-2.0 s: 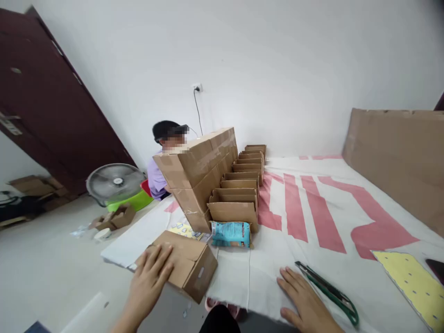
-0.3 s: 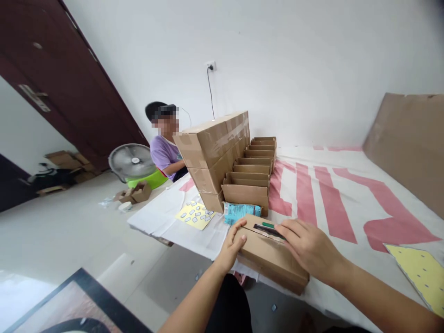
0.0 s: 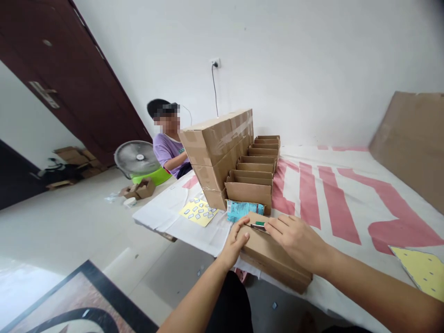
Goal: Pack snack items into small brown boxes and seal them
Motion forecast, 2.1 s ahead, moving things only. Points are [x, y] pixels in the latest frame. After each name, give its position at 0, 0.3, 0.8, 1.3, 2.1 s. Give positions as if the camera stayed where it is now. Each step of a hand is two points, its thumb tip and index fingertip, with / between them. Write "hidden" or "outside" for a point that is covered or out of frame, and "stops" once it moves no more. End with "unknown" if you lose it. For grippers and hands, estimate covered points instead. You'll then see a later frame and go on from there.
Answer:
green utility knife: [262, 225] [283, 235] [309, 243] [338, 258] [355, 268]
right hand: [277, 232]/[267, 230] [301, 241]/[292, 245] [338, 253]/[314, 249] [349, 266]/[340, 254] [282, 237]/[278, 239]

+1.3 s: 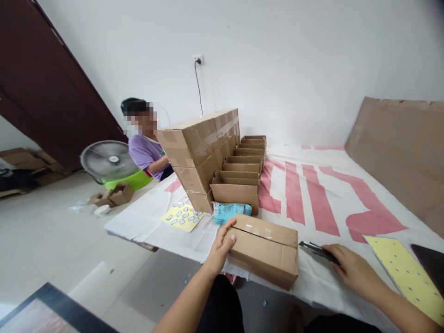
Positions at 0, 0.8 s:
green utility knife: [321, 252] [335, 261]
right hand: [331, 259]/[323, 248] [268, 237]/[265, 239]

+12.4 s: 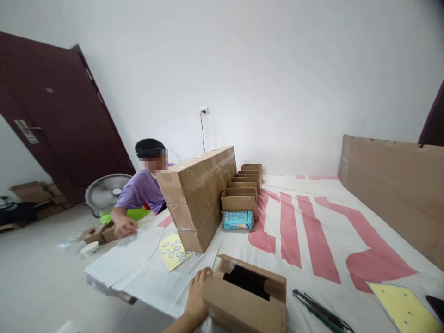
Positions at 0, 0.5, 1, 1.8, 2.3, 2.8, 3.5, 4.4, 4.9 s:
small brown cardboard box: [246, 296] [246, 296] [246, 296] [246, 307] [248, 309] [247, 309] [247, 311] [248, 296] [249, 299]
left hand: [214, 287]/[216, 271] [212, 288]/[216, 275] [205, 266]/[210, 260] [221, 275]/[226, 265] [219, 270]/[227, 264] [220, 269]/[227, 267] [218, 269]/[226, 262] [223, 268]/[227, 261] [222, 268]/[226, 261]

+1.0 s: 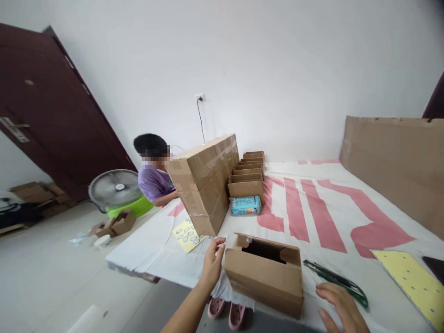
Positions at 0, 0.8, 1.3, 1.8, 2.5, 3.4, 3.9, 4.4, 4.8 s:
left hand: [222, 244]/[226, 240] [239, 250]/[243, 242] [237, 246]/[243, 241] [238, 245]/[243, 244] [236, 245]/[241, 240] [240, 244]/[242, 238] [239, 244]/[242, 239] [236, 264]/[234, 254] [231, 287]/[239, 288]

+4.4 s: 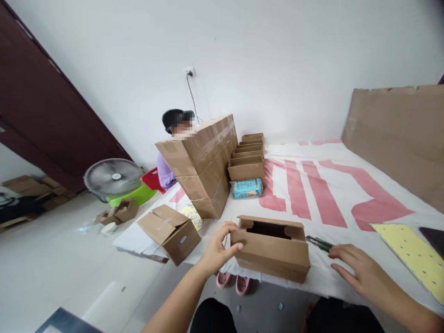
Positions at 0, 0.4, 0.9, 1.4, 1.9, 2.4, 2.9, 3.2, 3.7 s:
left hand: [242, 243]/[239, 235] [238, 265]/[247, 265] [240, 253]/[243, 250] [241, 281]/[246, 255] [251, 247]/[255, 233] [250, 243]/[248, 222] [251, 243]/[244, 226] [249, 244]/[243, 226] [248, 244]/[240, 222]
right hand: [332, 264]/[330, 258] [294, 252]/[283, 251] [296, 255]/[299, 254] [296, 254]/[295, 255] [305, 230]/[296, 217] [294, 232]/[281, 221] [291, 218]/[291, 215] [293, 218]/[292, 218] [293, 218]/[293, 219]

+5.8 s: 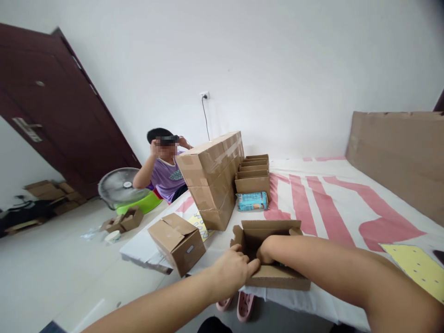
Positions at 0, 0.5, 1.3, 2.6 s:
small brown cardboard box: [272, 256] [274, 260] [256, 233] [256, 233]
green and white snack packet: hidden [277, 252] [259, 196] [273, 193]
left hand: [244, 280]/[253, 272] [242, 270]/[249, 267] [264, 200]/[254, 186] [262, 204]/[253, 183]

